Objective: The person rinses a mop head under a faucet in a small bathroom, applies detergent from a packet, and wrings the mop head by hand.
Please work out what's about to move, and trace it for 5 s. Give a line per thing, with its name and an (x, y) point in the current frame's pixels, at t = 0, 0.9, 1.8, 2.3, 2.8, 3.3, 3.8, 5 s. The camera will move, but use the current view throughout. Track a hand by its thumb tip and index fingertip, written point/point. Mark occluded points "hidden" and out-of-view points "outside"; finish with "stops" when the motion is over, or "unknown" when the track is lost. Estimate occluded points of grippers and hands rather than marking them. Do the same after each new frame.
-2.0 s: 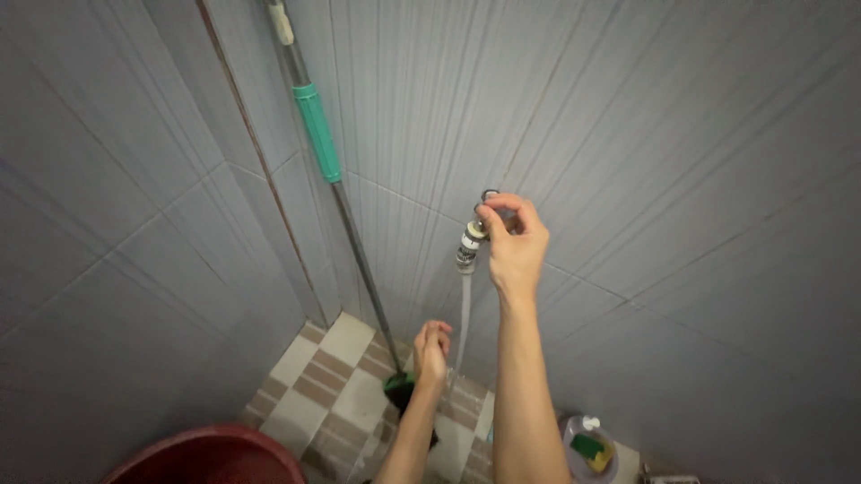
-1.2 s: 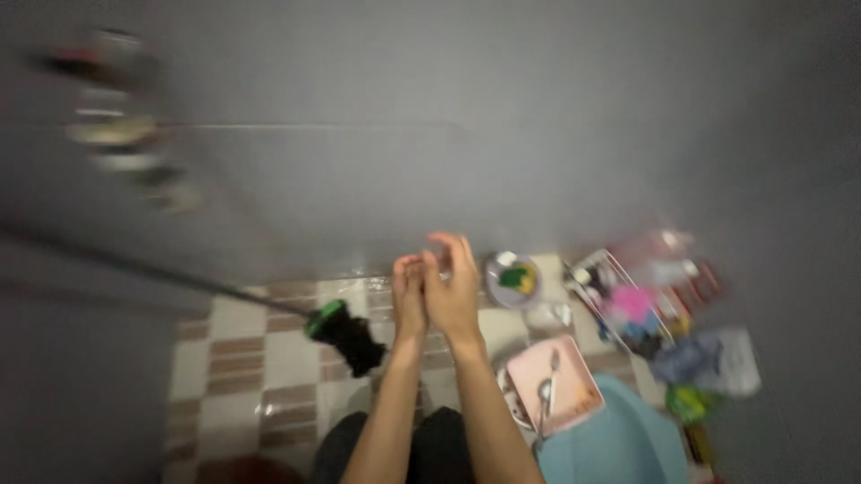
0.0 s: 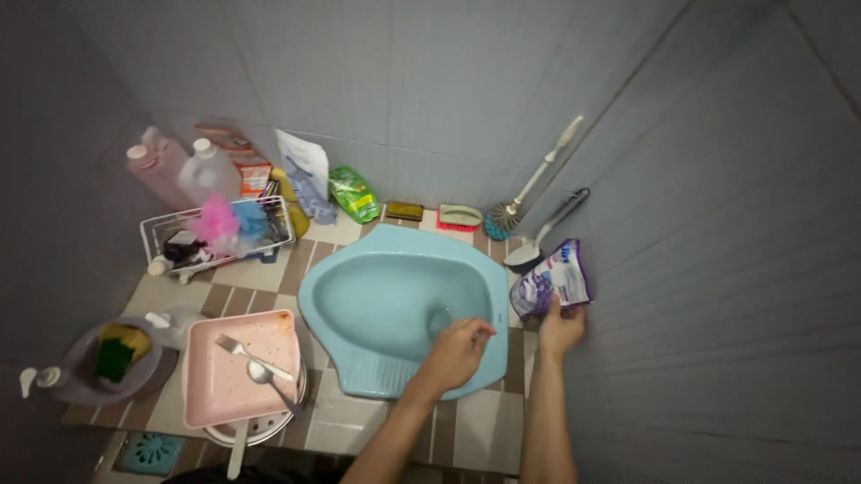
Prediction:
purple and white detergent packet: (553, 281) (187, 323) outside outside outside (32, 452) (173, 329) (248, 281)
left hand: (482, 340)/(489, 335) (192, 434)/(136, 428) outside outside outside outside (113, 407)/(114, 401) outside
right hand: (556, 293)/(568, 290) (229, 299)/(222, 283) outside outside outside outside (128, 325)/(115, 315) unknown

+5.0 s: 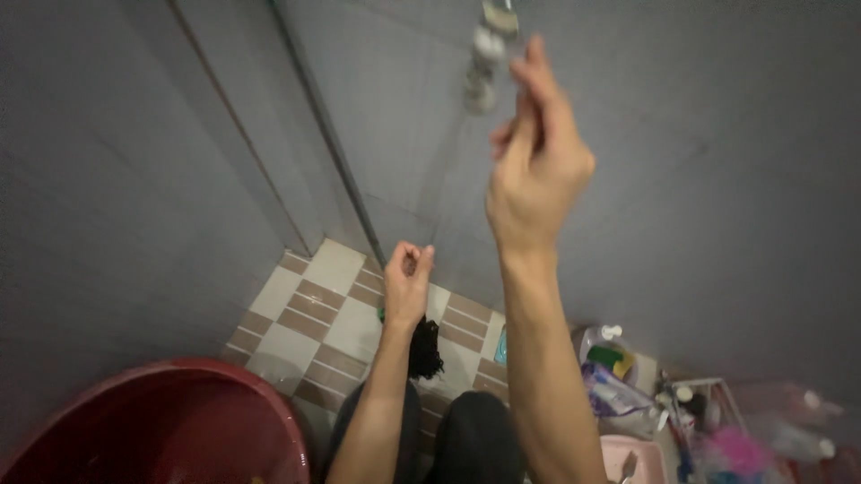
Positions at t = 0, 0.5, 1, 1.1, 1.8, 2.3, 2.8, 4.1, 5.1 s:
mop with green clamp and black strings: (421, 339) (421, 339) (421, 339) (421, 339) (410, 310) (406, 311) (409, 313) (408, 310) (423, 300)
left hand: (428, 250)/(422, 263) (418, 192)/(422, 207) (382, 256)/(349, 252) (383, 270)/(360, 268) (387, 254)/(382, 252) (382, 257)/(379, 254) (375, 253)/(353, 240) (373, 257)/(360, 256) (410, 268)/(408, 267)
right hand: (523, 105)/(511, 75) outside (441, 286)/(427, 284) (434, 295)/(426, 289) (415, 327)/(425, 308) (414, 315)/(426, 299) (430, 319)/(431, 306) (417, 306)/(434, 292) (400, 322)/(412, 297)

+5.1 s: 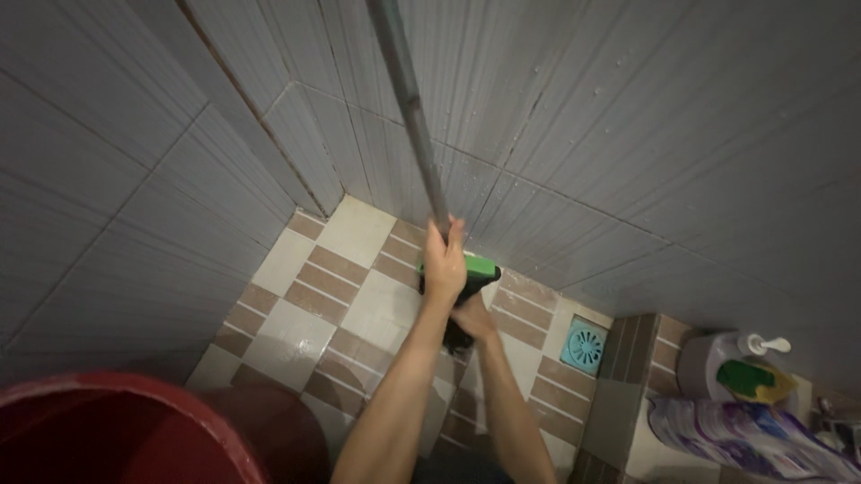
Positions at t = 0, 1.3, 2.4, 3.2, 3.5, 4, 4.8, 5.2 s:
mop with green clamp and black strings: (474, 274) (461, 241) (449, 241) (433, 270) stops
purple and white detergent packet: (737, 436) (737, 436) (737, 436) (737, 436) (737, 436) (725, 434) (573, 337) (557, 325)
left hand: (459, 223)/(455, 221) (475, 276)/(473, 256) (466, 259)/(455, 251) (440, 289)/(445, 278) (486, 284)/(481, 286) (708, 417)/(724, 381) (590, 377)/(580, 332) (578, 360)/(563, 325)
right hand: (437, 304)/(456, 267) (520, 290)/(484, 291) (483, 279)/(478, 281) (501, 295)/(497, 289) (570, 321)/(550, 322) (828, 474)/outside (565, 294)/(559, 284) (533, 279)/(529, 269)

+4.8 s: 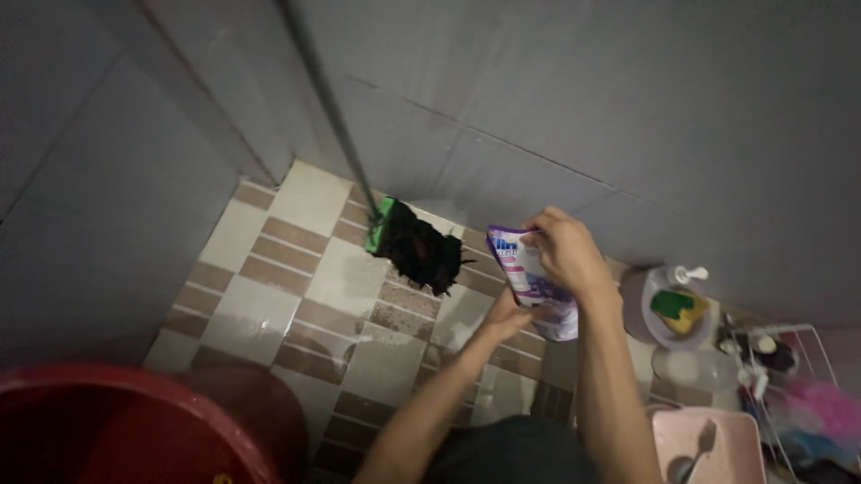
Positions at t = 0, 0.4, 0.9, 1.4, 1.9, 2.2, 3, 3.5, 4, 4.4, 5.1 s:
mop with green clamp and black strings: (397, 233) (397, 233) (397, 233) (397, 233) (397, 233) (397, 233) (397, 233) (397, 233) (397, 231) (412, 228) (404, 208)
purple and white detergent packet: (534, 278) (519, 269) (508, 264) (507, 268) (506, 269) (503, 271) (551, 256) (666, 331) (687, 361) stops
left hand: (553, 311)/(542, 272) (541, 298)/(525, 268) (539, 291)/(526, 269) (538, 292)/(528, 274) (544, 295)/(533, 275) (542, 294)/(527, 273) (481, 291)/(475, 267) (401, 246)/(368, 259) (416, 244)/(406, 243) (417, 246)/(421, 234) (410, 219)/(422, 217)
right hand: (532, 236)/(526, 227) (501, 225)/(497, 216) (484, 218)/(482, 210) (481, 223)/(475, 214) (482, 230)/(472, 222) (480, 229)/(470, 222) (595, 255)/(598, 252) (723, 334)/(729, 331) (643, 294)/(654, 286) (432, 273)/(448, 236) (454, 231)/(450, 214)

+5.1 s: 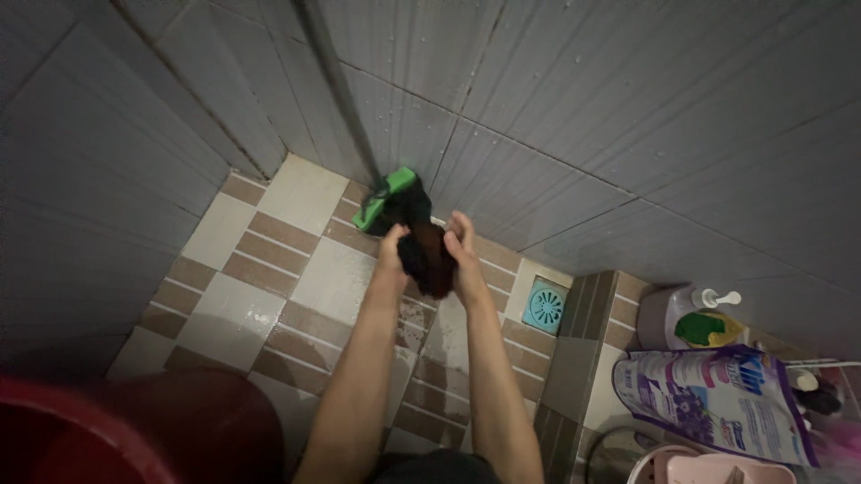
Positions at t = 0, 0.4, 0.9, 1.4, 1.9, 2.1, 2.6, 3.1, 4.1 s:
mop with green clamp and black strings: (397, 208) (417, 210) (425, 207) (423, 210) (445, 212) (442, 206) (437, 206) (449, 207) (440, 214)
left hand: (403, 220)/(417, 219) (430, 239)/(436, 233) (449, 233)/(443, 210) (440, 225)/(439, 217) (451, 238)/(447, 210) (451, 229)/(448, 203) (448, 224)/(437, 212) (454, 227)/(446, 207) (448, 233)/(449, 220)
right hand: (448, 237)/(446, 217) (421, 282)/(421, 259) (431, 271)/(435, 244) (481, 261)/(444, 255) (433, 291)/(434, 269) (428, 281)/(434, 259) (418, 276)/(428, 247) (428, 276)/(433, 246) (477, 286)/(446, 277)

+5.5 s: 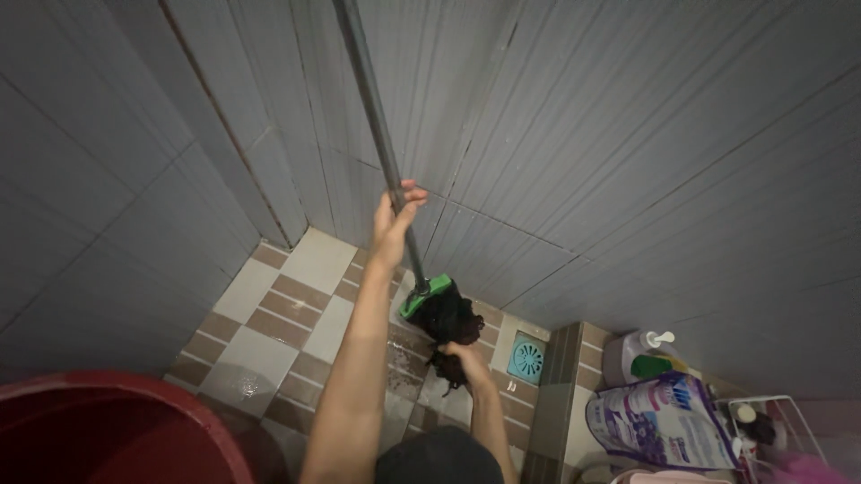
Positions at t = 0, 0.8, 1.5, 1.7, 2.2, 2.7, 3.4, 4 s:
mop with green clamp and black strings: (433, 305) (290, 367) (316, 352) stops
left hand: (414, 206)/(410, 183) (274, 207)/(214, 179) (466, 91)/(466, 60) (482, 33)/(488, 17) outside (463, 33)/(493, 42) outside outside
right hand: (448, 346)/(440, 343) (369, 346)/(369, 336) unknown

